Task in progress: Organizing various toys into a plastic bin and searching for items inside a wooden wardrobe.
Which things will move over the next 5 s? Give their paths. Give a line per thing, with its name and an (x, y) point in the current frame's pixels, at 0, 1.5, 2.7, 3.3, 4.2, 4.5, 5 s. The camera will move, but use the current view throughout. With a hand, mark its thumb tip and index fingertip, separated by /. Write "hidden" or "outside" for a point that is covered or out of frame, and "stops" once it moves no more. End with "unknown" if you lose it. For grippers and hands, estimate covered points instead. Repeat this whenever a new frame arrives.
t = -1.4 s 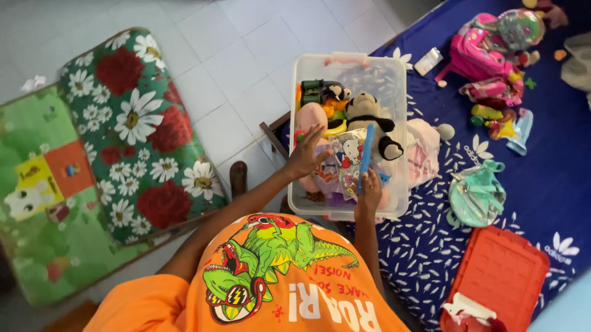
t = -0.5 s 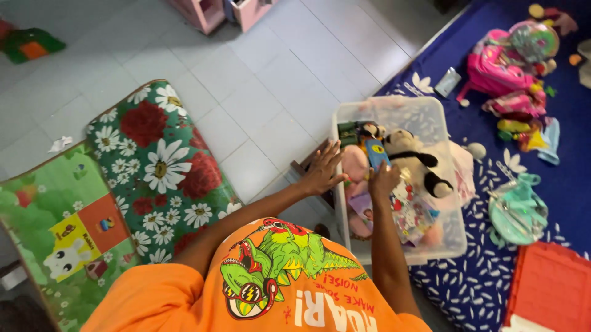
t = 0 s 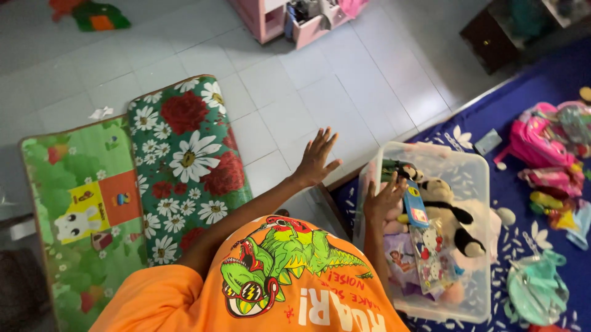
left hand: (342, 163)/(335, 133) (339, 3)/outside outside outside outside outside outside
right hand: (372, 180)/(398, 172) (370, 22)/(392, 9) outside outside outside outside outside

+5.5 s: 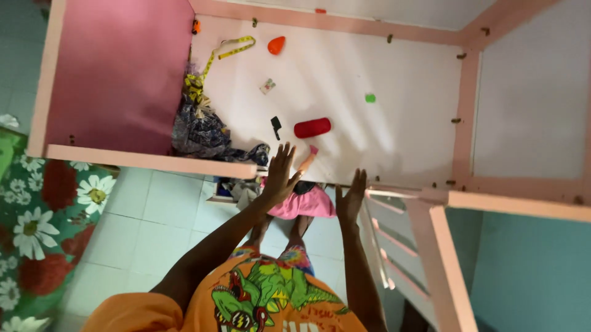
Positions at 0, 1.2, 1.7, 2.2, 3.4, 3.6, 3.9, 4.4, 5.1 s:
red oval pouch: (312, 127) (309, 122) (310, 116) (318, 103) (245, 171) (185, 214) (90, 282) outside outside
left hand: (303, 172)/(293, 146) (309, 135)/(296, 118) (309, 136)/(294, 119) (317, 119)/(301, 103) (240, 195)/(227, 154) (179, 241)/(161, 201) (87, 311)/(57, 281) outside outside
right hand: (336, 183)/(359, 169) (316, 119)/(312, 108) (316, 124)/(320, 108) (313, 121)/(329, 101) (265, 208)/(258, 164) (210, 253)/(190, 211) outside/(104, 288) outside outside

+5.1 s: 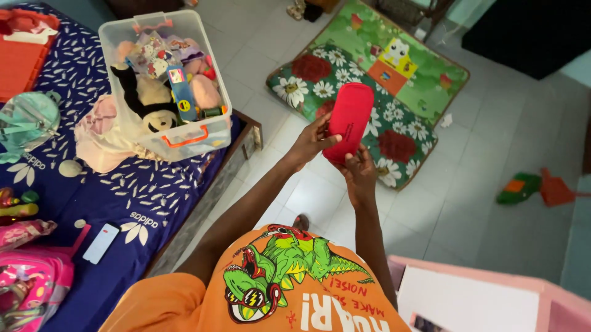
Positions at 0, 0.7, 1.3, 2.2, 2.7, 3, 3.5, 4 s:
red oval pouch: (348, 123) (317, 60) (258, 33) (150, 38) (184, 83) (200, 91) (207, 97) (211, 96)
left hand: (339, 139)/(337, 111) (317, 96)/(301, 65) (267, 69)/(254, 41) (159, 58)/(154, 51) (196, 105)/(184, 95) (215, 116)/(206, 105) stops
right hand: (349, 154)/(351, 142) (321, 102)/(321, 87) (280, 70)/(280, 57) (177, 61)/(176, 45) (208, 98)/(205, 87) (213, 105)/(211, 96) (218, 113)/(221, 104) (226, 108)/(228, 100)

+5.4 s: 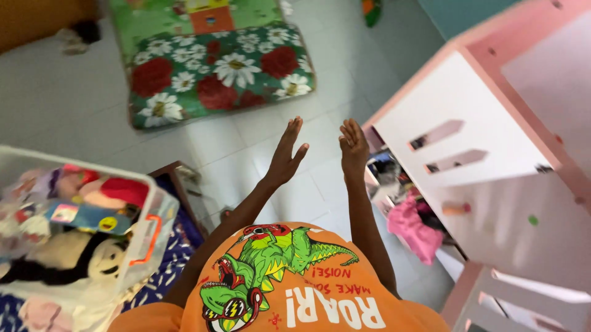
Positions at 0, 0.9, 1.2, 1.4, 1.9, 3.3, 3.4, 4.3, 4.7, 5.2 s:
doll leg with pink shoe: (455, 208) (455, 208) (455, 208) (455, 208) (455, 208) (455, 208) (455, 208) (459, 211) (480, 199) (488, 175)
left hand: (308, 145)/(300, 119) (467, 215)/(483, 190) (502, 216)/(521, 194) (530, 203)/(551, 180) (571, 201)/(589, 182) (533, 186)/(533, 171) (531, 186)/(531, 171) (509, 186)/(510, 171) (505, 180)/(498, 167) (489, 181)/(483, 173)
right hand: (342, 136)/(352, 120) (497, 260)/(516, 258) (526, 273)/(546, 272) (544, 262)/(562, 263) (546, 265)/(563, 266) (501, 215)/(511, 206) (495, 215)/(503, 205) (464, 211)/(465, 208) (485, 197)/(477, 197) (500, 180)/(490, 178)

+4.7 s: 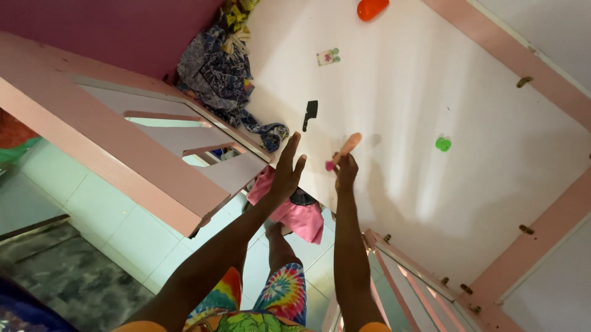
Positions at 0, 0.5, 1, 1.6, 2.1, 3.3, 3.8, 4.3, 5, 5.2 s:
doll leg with pink shoe: (344, 151) (316, 132) (284, 134) (284, 133) (287, 133) (320, 217) (23, 314) outside outside outside
toy cleaver: (310, 113) (310, 113) (310, 113) (312, 111) (327, 109) (417, 229) (364, 280) outside outside outside
left hand: (305, 156)/(297, 134) (312, 147)/(307, 133) (287, 140)/(283, 133) (288, 139)/(286, 135) (291, 139)/(287, 135) (316, 231)/(323, 192) (51, 324)/(62, 261) outside outside outside
right hand: (343, 152)/(338, 151) (320, 145)/(312, 143) (315, 134)/(321, 131) (301, 123)/(311, 113) (325, 121)/(329, 117) (403, 262)/(412, 247) (355, 317)/(365, 297) outside outside outside

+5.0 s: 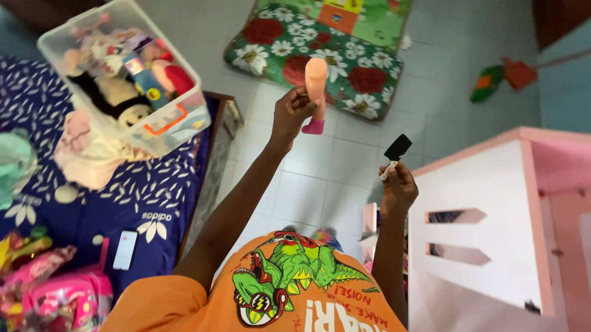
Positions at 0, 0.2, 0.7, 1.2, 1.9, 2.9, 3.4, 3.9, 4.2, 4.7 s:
doll leg with pink shoe: (316, 93) (285, 80) (230, 33) (174, 61) (124, 77) (148, 102) (134, 92) stops
toy cleaver: (395, 152) (377, 119) (348, 40) (308, 26) (260, 10) (198, 34) (173, 74) (171, 89) (171, 89) hidden
left hand: (318, 101)/(316, 90) (289, 86)/(285, 78) (234, 39)/(229, 34) (172, 63)/(173, 58) (124, 81)/(124, 76) (140, 82)/(143, 84) (138, 78)/(148, 81) (136, 83)/(143, 84) (138, 77)/(146, 78) (162, 50)/(167, 47)
right hand: (392, 170)/(396, 162) (374, 136)/(377, 130) (350, 59)/(352, 51) (314, 42)/(313, 36) (265, 28)/(265, 23) (209, 47)/(211, 42) (184, 84)/(183, 78) (187, 96)/(188, 80) (203, 70)/(210, 60) (256, 54)/(266, 47)

